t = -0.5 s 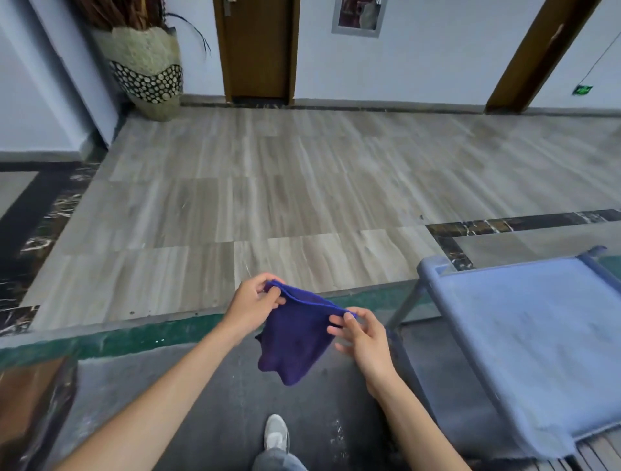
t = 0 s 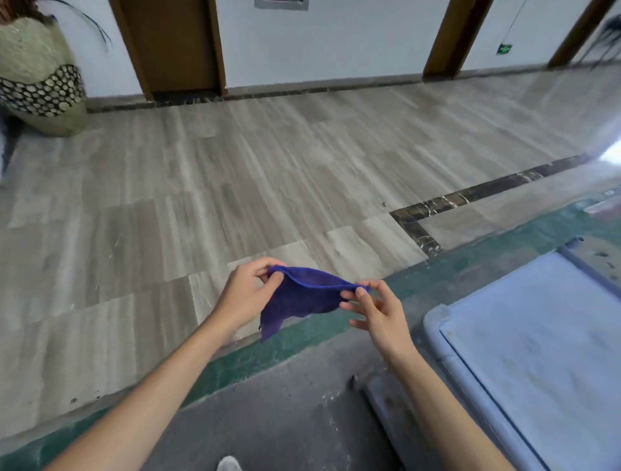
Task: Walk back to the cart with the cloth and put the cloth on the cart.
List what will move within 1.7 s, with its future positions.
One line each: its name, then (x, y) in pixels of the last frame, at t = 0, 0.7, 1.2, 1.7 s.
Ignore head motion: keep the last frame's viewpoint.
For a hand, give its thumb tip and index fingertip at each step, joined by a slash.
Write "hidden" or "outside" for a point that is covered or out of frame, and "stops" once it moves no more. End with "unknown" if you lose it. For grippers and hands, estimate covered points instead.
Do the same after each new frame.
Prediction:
purple cloth: (301, 297) (525, 239) (557, 450) outside
left hand: (278, 275)/(288, 273) (531, 187)/(547, 190) (538, 407)/(554, 429) (445, 470)/outside
right hand: (360, 288)/(356, 288) outside outside outside

